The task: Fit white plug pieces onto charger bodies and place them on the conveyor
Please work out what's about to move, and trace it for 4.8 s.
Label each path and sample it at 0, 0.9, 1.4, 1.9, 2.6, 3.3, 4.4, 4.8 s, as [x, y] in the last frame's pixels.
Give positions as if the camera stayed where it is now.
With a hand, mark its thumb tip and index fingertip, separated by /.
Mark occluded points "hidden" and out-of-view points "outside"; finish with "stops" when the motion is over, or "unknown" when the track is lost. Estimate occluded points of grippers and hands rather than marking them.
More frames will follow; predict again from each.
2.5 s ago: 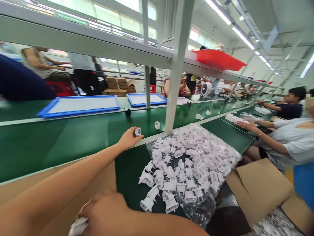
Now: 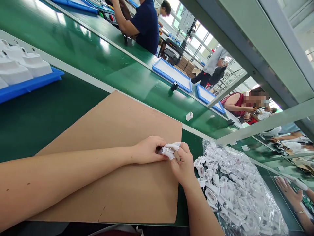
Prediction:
white charger body: [161, 151] [160, 152] [187, 166] [174, 112] [153, 86] stops
white plug piece: [167, 150] [166, 152] [194, 166] [176, 107] [154, 79] stops
white charger body: [189, 116] [189, 116] [189, 116] [189, 116] [164, 97] [168, 147] [167, 152] [163, 151]
white plug piece: hidden hidden hidden [200, 164] [200, 154] [170, 155] [172, 151] [168, 150]
left hand: [168, 157]/[163, 156] [168, 158]/[163, 156] [170, 159]/[164, 157] [163, 113]/[158, 108] [165, 102]/[162, 98] [168, 153]/[169, 146] [168, 159]/[163, 154] [168, 160]/[162, 156]
right hand: [169, 151]/[164, 146] [172, 152]/[166, 151] [170, 155]/[165, 149] [196, 176]/[199, 169] [205, 149]/[200, 151] [173, 158]/[171, 151] [177, 149]/[176, 145] [174, 152]/[171, 147]

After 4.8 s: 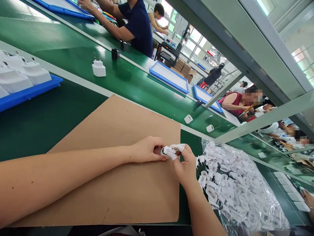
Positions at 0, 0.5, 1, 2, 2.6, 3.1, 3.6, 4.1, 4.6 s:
white charger body: [163, 151] [163, 152] [168, 155] [162, 153] [167, 160] [174, 110] [166, 107] stops
white plug piece: [168, 150] [168, 152] [178, 159] [167, 153] [174, 164] [182, 108] [178, 105] stops
white charger body: [188, 119] [188, 119] [188, 119] [188, 119] [188, 119] [188, 119] [150, 100] [178, 160] [165, 154]
white plug piece: hidden hidden hidden hidden hidden [186, 158] [176, 144] [170, 149] [168, 149]
left hand: [168, 159]/[162, 156] [167, 159]/[160, 156] [168, 159]/[161, 158] [167, 160]/[161, 157] [169, 162]/[162, 158] [170, 113]/[167, 111] [146, 101]/[143, 94] [173, 162]/[169, 152] [170, 161]/[165, 157]
right hand: [173, 152]/[170, 147] [176, 156]/[169, 157] [173, 156]/[168, 155] [172, 155]/[166, 150] [172, 156]/[166, 153] [193, 166]/[191, 159] [190, 155]/[191, 144] [180, 158]/[178, 147] [175, 156]/[169, 148]

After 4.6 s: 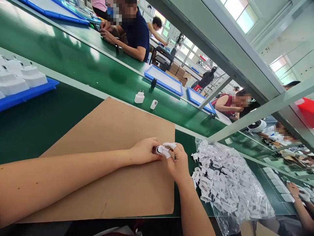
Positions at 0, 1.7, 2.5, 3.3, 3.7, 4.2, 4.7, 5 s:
white charger body: [159, 150] hidden [114, 83] stops
white plug piece: [163, 149] hidden [129, 88] stops
white charger body: [154, 104] hidden [173, 149] [157, 148] [156, 148] [156, 150] [167, 154] [166, 154]
white plug piece: hidden [176, 151] [177, 150] [162, 149] stops
right hand: [169, 153]/[163, 145] [176, 155]/[176, 143] [176, 150]/[175, 145] [166, 152]/[160, 145] [166, 152]/[160, 152] [167, 154]/[163, 156] [167, 160]/[170, 147] [196, 188]/[193, 175]

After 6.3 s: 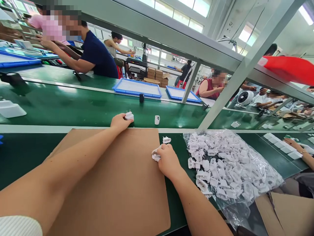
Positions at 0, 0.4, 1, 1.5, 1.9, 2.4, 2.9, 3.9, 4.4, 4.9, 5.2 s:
white charger body: [129, 117] outside stops
white plug piece: [130, 113] outside stops
white charger body: [157, 120] [149, 118] [135, 165] [131, 168] [131, 168] [131, 168] [131, 170] [125, 170] [138, 182] [147, 186] [133, 163]
white plug piece: [156, 155] [160, 146] [148, 156] [140, 163] [139, 164] [139, 164] [141, 165] [137, 155] [141, 163] [145, 164] [144, 155]
left hand: [135, 119]/[130, 117] [155, 121]/[150, 119] [146, 174]/[147, 164] [144, 171]/[143, 170] [144, 171]/[142, 172] [145, 172]/[141, 173] [144, 173]/[138, 174] [142, 168]/[145, 167] [137, 197]/[134, 163] [139, 203]/[136, 167] [143, 166]/[147, 158]
right hand: [161, 158]/[153, 156] [156, 144]/[159, 141] [151, 156]/[145, 153] [150, 166]/[136, 166] [149, 166]/[136, 166] [148, 167]/[135, 169] [150, 167]/[144, 172] [143, 174]/[136, 156] [152, 180]/[139, 167] [148, 186]/[142, 171] [147, 171]/[149, 147]

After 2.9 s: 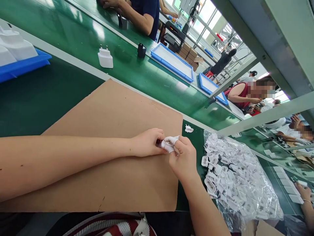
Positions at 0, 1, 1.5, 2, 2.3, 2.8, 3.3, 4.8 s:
white charger body: [163, 145] [169, 144] [184, 165] [189, 170] [175, 143] [175, 153] [171, 145] [168, 147]
white plug piece: [168, 144] [172, 134] [189, 148] [195, 151] [180, 137] [186, 154] [182, 145] [170, 144]
white plug piece: [189, 129] [189, 129] [189, 129] [189, 129] [189, 129] [189, 129] [189, 129] [195, 134]
left hand: [168, 152]/[162, 150] [177, 150]/[173, 148] [175, 177]/[191, 147] [181, 185]/[195, 152] [179, 149]/[179, 141] [174, 158]/[186, 151] [172, 147]/[179, 140] [172, 150]/[169, 139]
right hand: [175, 150]/[171, 152] [170, 154]/[175, 135] [187, 167]/[195, 153] [184, 171]/[198, 159] [179, 154]/[194, 134] [179, 158]/[185, 152] [178, 148]/[179, 144] [190, 139]/[189, 131]

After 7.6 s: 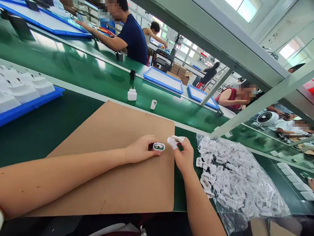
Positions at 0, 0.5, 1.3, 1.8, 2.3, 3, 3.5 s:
white charger body: [158, 147] [145, 143] [154, 116] [142, 99] stops
white plug piece: [173, 141] [151, 142] [155, 112] [142, 93] stops
white charger body: [154, 104] [154, 104] [154, 104] [150, 108] [146, 111] [153, 145] [148, 144]
white plug piece: hidden hidden hidden [200, 158] [165, 147] [164, 155] [155, 144]
left hand: [162, 153]/[158, 149] [162, 153]/[157, 152] [158, 121]/[156, 118] [148, 94]/[142, 97] [146, 115]/[148, 111] [157, 152]/[156, 147] [156, 150]/[152, 149]
right hand: [171, 143]/[168, 139] [167, 149]/[158, 147] [187, 151]/[189, 144] [201, 158]/[198, 154] [161, 149]/[163, 145] [166, 162]/[164, 151] [158, 145]/[155, 141]

